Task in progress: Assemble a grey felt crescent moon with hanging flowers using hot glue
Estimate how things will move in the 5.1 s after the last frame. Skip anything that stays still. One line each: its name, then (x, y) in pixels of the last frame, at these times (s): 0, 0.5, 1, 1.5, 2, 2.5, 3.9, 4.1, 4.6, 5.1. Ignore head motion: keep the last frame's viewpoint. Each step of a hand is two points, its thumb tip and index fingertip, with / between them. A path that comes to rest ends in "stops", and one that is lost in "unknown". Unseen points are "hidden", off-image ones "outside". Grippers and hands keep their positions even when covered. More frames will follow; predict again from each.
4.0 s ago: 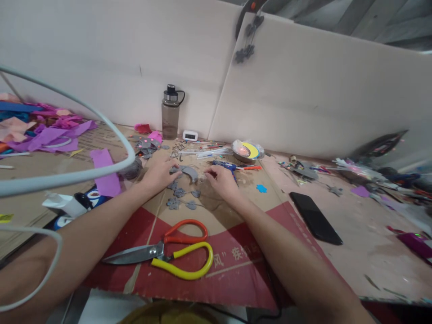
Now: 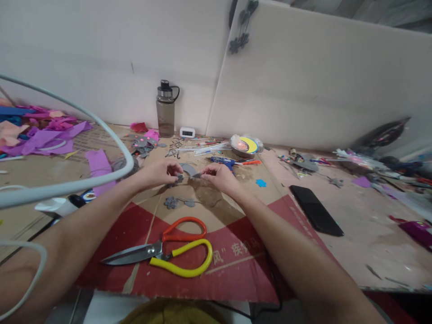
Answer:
blue hot glue gun: (226, 163) (226, 163) (226, 163) (226, 163) (226, 163) (227, 165) (207, 160) stops
grey felt flower string: (181, 179) (181, 191) (182, 191) (178, 193) (183, 193) (184, 194) (181, 197) stops
left hand: (177, 180)/(182, 175) (183, 182)/(183, 183) (183, 192)/(185, 188) (174, 186)/(170, 189) (191, 189)/(192, 187) (191, 187)/(188, 189) (185, 180)/(189, 180) stops
right hand: (201, 177)/(200, 177) (210, 185)/(204, 185) (211, 182)/(208, 184) (197, 176)/(196, 179) (206, 185)/(203, 188) (227, 163)/(232, 168) (209, 170)/(207, 161) stops

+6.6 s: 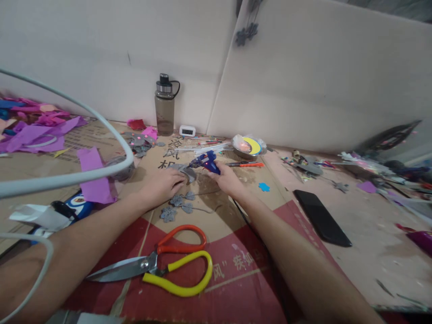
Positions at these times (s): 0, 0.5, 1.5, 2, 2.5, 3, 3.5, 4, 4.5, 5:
blue hot glue gun: (207, 161) (206, 162) (205, 161) (215, 164) (224, 166) (233, 168) stops
left hand: (183, 184)/(187, 183) (183, 184)/(186, 183) (183, 184)/(186, 183) (183, 184)/(186, 183) (194, 193)/(191, 191) (191, 191)/(189, 189) (180, 182)/(176, 182) (180, 177)/(176, 178) (179, 174)/(177, 176) (185, 184)/(187, 184)

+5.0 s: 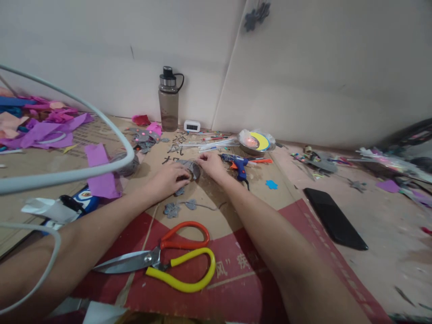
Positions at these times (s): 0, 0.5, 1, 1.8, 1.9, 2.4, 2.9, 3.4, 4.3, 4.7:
left hand: (189, 180)/(191, 180) (182, 176)/(184, 177) (182, 176)/(185, 174) (182, 175)/(186, 173) (182, 175)/(185, 173) stops
right hand: (197, 161)/(196, 163) (197, 160)/(197, 163) (196, 160)/(196, 163) (196, 162)/(197, 163) (195, 161)/(197, 163) (197, 162)/(198, 163) (207, 154)/(203, 152) (195, 162)/(194, 162) (211, 149)/(205, 147) (236, 161)/(246, 161)

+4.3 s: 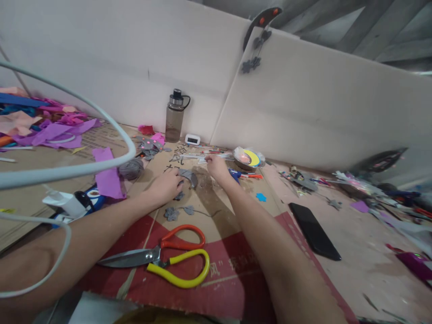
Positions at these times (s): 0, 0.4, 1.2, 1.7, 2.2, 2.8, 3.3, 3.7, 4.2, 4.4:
blue hot glue gun: (234, 176) (232, 175) (216, 173) (212, 176) (217, 173) (217, 173) (218, 173) (230, 170) (213, 174) (212, 176)
right hand: (211, 161)/(205, 159) (232, 174)/(241, 175) (217, 184)/(216, 181) (215, 186)/(215, 184) (218, 182)/(218, 180) (219, 184)/(219, 181) (219, 183)/(220, 181) (230, 179)/(231, 178) (216, 184)/(215, 181) (214, 185)/(215, 183)

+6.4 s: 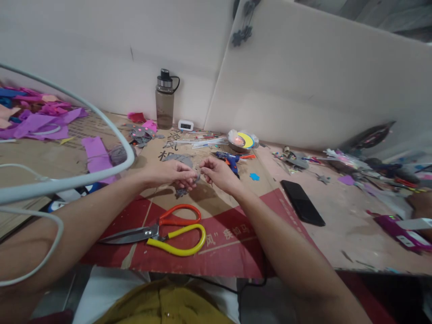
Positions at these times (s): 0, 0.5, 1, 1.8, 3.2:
grey felt flower string: (182, 187) (175, 184) (167, 184) (168, 183) (163, 181)
left hand: (197, 175)/(197, 182) (196, 175)/(188, 178) (189, 173)/(181, 178) (184, 177)/(173, 182) (180, 169)/(173, 174)
right hand: (202, 169)/(201, 167) (201, 171)/(198, 173) (193, 168)/(192, 171) (187, 167)/(186, 170) (188, 165)/(186, 168)

